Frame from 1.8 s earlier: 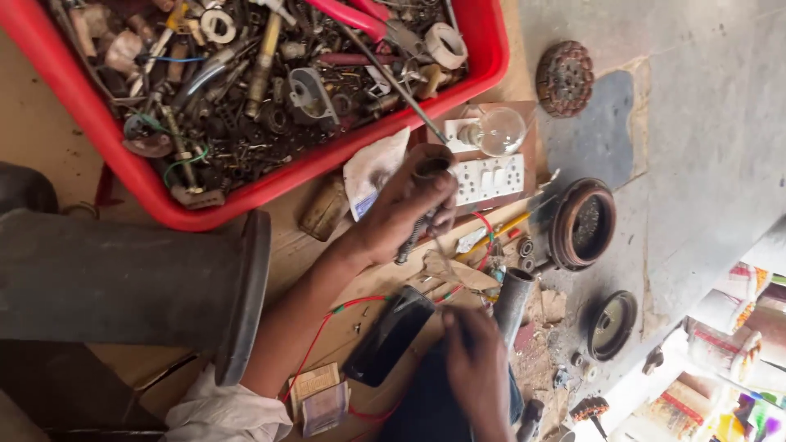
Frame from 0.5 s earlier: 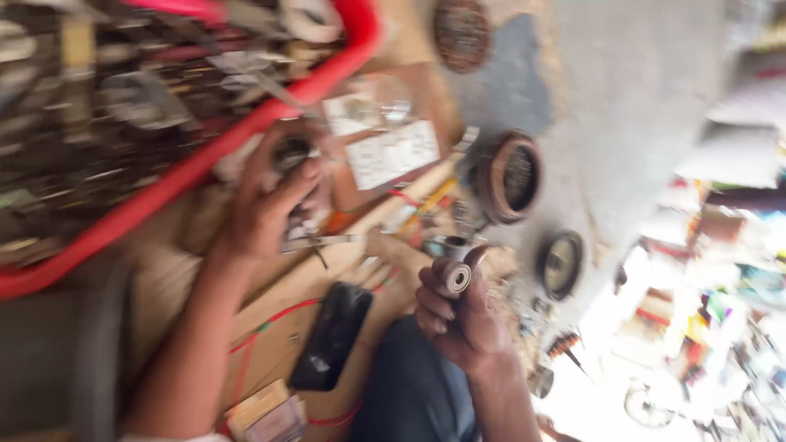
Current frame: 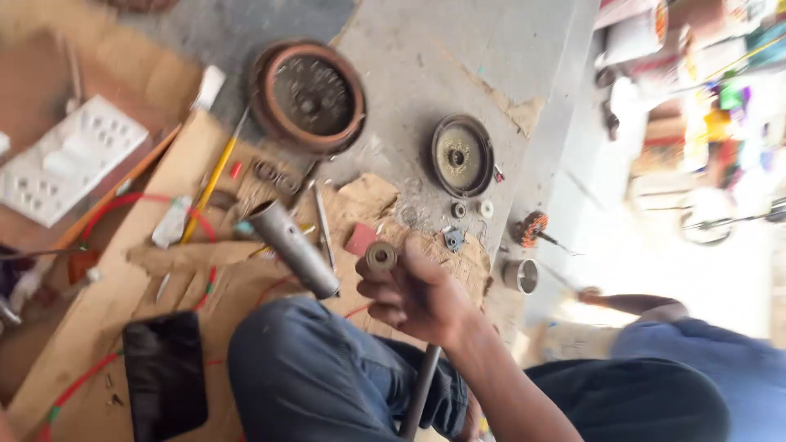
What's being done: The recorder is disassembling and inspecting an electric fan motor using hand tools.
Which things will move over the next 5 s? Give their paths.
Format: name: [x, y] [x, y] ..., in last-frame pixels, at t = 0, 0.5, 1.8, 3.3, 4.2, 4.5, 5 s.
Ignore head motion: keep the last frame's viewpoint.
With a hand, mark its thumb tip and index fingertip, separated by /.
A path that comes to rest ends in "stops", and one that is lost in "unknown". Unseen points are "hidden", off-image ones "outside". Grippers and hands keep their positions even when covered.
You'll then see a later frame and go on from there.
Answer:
round brown motor end cover: [462, 156] [462, 156] [446, 148] [396, 156] [391, 168] stops
hammer with dark metal handle: [421, 387] [421, 387] [421, 387] [495, 268] [479, 179] [479, 176] [471, 203]
small steel ball bearing: [381, 257] hidden [351, 172] [419, 162] [419, 162] [419, 162] [406, 165]
right hand: [416, 234]/[377, 261] [408, 196]/[386, 198] [474, 171]/[469, 164] [456, 255]/[445, 267] [441, 226]/[449, 188] [442, 221]/[447, 187] [439, 246]/[449, 199]

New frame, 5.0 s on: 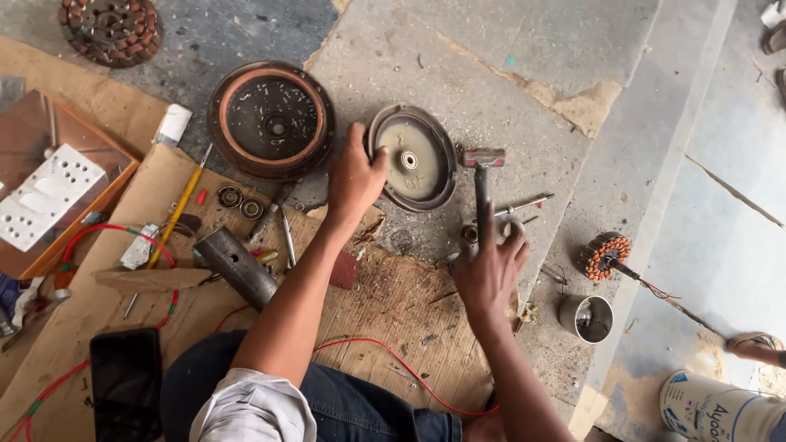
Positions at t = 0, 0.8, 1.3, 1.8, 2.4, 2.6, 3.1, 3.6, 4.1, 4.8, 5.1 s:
round brown motor end cover: [411, 157] [464, 95] [405, 154] [405, 168] [428, 104] [429, 124] [420, 135] [396, 254] [401, 238] [385, 236] [408, 238]
hammer with dark metal handle: [484, 209] [485, 217] [486, 225] stops
thin yellow-sleeved screwdriver: [182, 206] [182, 206] [182, 206] [182, 206] [182, 206] [182, 206] [182, 206] [182, 206] [182, 206] [169, 83] [88, 67]
small steel ball bearing: [408, 160] [403, 159] [399, 159] [402, 172] [410, 166] [414, 163] [427, 154] hidden hidden hidden hidden
left hand: [387, 147]/[374, 141] [251, 56]/[276, 64] [357, 110]/[344, 95] [367, 181]/[361, 135] [273, 71]/[266, 70] [273, 76]/[267, 80] [338, 90]/[382, 95] [378, 245]/[380, 219] [372, 276]/[369, 244] [146, 103]/[147, 107] [113, 91]/[100, 71]
right hand: [473, 249]/[483, 195] [508, 114]/[497, 112] [439, 196]/[417, 187] [403, 233]/[404, 204] [452, 147]/[450, 127] [450, 142]/[444, 136] [471, 196]/[463, 185] [420, 249]/[434, 205] [429, 225]/[410, 191] [420, 243]/[418, 196] [458, 245]/[446, 202]

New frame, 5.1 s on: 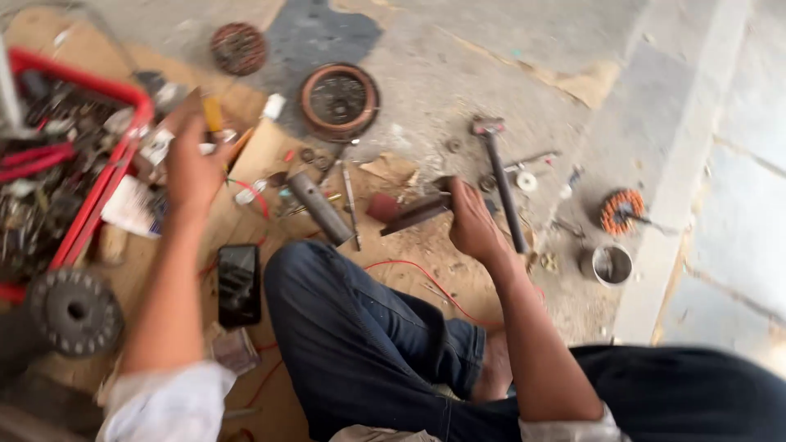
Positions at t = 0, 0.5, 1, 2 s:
round brown motor end cover: [420, 214] [439, 227] [434, 211] hidden
thin yellow-sleeved screwdriver: [212, 117] [446, 202] [423, 203] hidden
left hand: [226, 134]/[220, 124] [442, 216]/[442, 204] [411, 204]/[420, 198] [555, 258]/[554, 245]
right hand: [464, 216]/[444, 179] [465, 204]/[439, 191] [712, 214]/[686, 190] [763, 420]/[753, 387]

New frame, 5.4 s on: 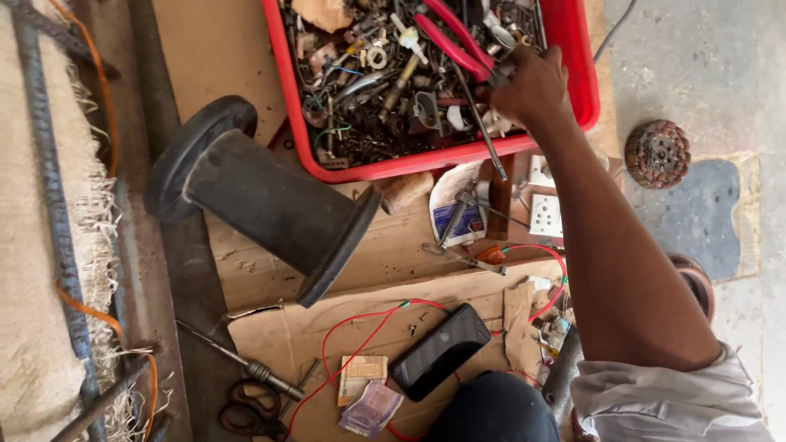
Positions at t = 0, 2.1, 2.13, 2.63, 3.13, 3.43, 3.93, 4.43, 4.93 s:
red-handled pliers: [467, 49] outside outside outside outside outside outside outside outside
right hand: [476, 97]/[503, 64] outside outside outside outside outside outside outside outside

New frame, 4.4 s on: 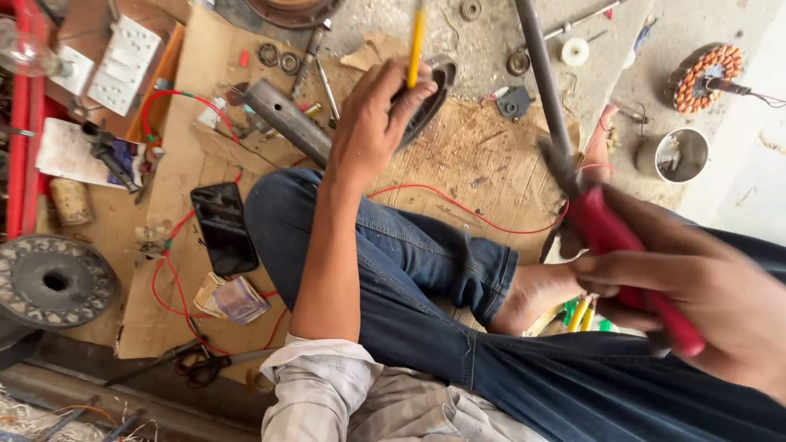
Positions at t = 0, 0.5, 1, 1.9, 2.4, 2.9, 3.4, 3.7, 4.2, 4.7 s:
round brown motor end cover: [424, 101] [414, 97] [416, 91] [404, 92] [406, 86] [396, 91] [404, 84] [380, 84] [337, 85] [378, 71]
thin yellow-sleeved screwdriver: [416, 47] [411, 46] [430, 48] [408, 44] [411, 40] [395, 29] [389, 49] [400, 55] [426, 70] [471, 97]
red-handled pliers: [608, 239] [725, 143] [648, 63] outside outside outside outside outside outside [605, 84]
left hand: [427, 91]/[427, 75] [410, 87]/[419, 70] [419, 85]/[416, 62] [400, 84]/[402, 67] [408, 73]/[410, 56] [397, 74]/[401, 57] [401, 82]/[406, 62] [319, 103]/[309, 107] [351, 63]/[335, 6] [364, 69]/[375, 32]
right hand: [598, 275]/[593, 223] [641, 239]/[681, 112] [618, 170]/outside [643, 102]/outside [556, 118]/[529, 17] [774, 105]/outside [505, 105]/outside [321, 41]/outside [416, 54]/outside [529, 98]/[617, 36]

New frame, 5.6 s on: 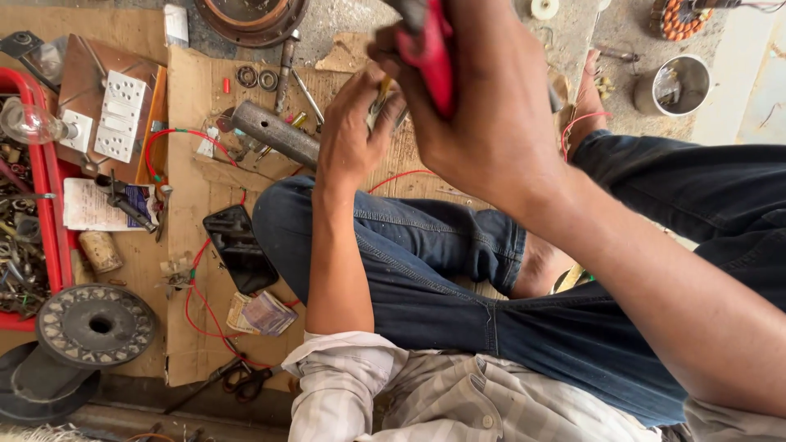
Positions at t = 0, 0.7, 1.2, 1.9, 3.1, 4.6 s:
round brown motor end cover: [391, 110] [395, 94] [395, 91] [390, 101] [391, 115] [394, 122]
thin yellow-sleeved screwdriver: [384, 86] [371, 63] [380, 59] [372, 71] [383, 106] [381, 75]
red-handled pliers: [424, 43] [511, 72] [480, 56] outside [438, 23] [466, 77]
left hand: [399, 95]/[396, 80] [387, 91]/[389, 83] [388, 86]/[389, 78] [382, 85]/[386, 78] [402, 107]/[385, 73] [392, 98]/[393, 90]
right hand: [409, 65]/[430, 22] [504, 124]/outside [502, 114]/[424, 6] [621, 19]/outside [396, 83]/outside [408, 92]/[439, 76]

